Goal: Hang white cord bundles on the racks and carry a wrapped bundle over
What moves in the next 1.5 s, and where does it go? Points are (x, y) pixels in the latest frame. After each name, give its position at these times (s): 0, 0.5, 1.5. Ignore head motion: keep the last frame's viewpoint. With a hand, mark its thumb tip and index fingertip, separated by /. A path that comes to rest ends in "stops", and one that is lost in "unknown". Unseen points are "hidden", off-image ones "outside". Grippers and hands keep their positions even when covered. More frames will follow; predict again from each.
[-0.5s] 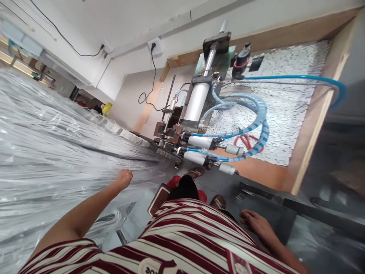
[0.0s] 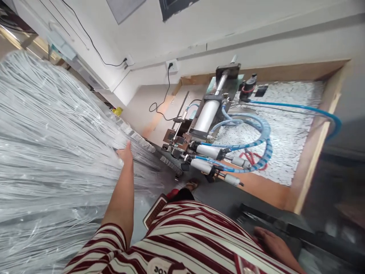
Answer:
left hand: (129, 142)/(121, 146) (129, 157)/(125, 154) (127, 167)/(130, 159)
right hand: (261, 228)/(258, 230) (241, 225)/(241, 230) (169, 185)/(168, 178)

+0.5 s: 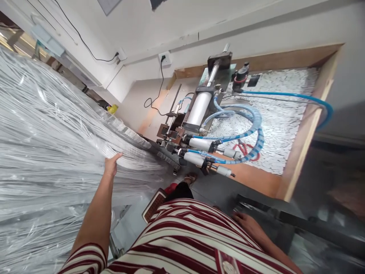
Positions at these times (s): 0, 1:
left hand: (122, 154)/(118, 151) (119, 164)/(123, 156)
right hand: (232, 214)/(232, 219) (162, 180)/(161, 173)

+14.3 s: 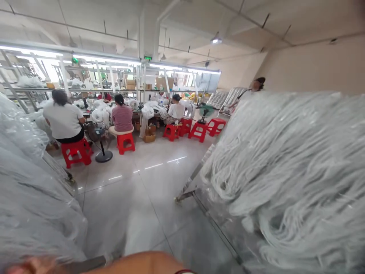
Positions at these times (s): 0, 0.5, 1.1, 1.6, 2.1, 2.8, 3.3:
plastic-wrapped rack of white cords: hidden hidden (37, 147) (47, 138) (40, 145) (27, 138) outside

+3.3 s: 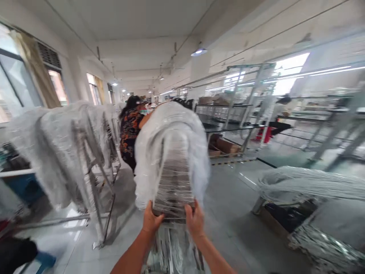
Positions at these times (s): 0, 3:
plastic-wrapped rack of white cords: (173, 167) (163, 126)
right hand: (187, 205)/(187, 201) (172, 139)/(174, 142)

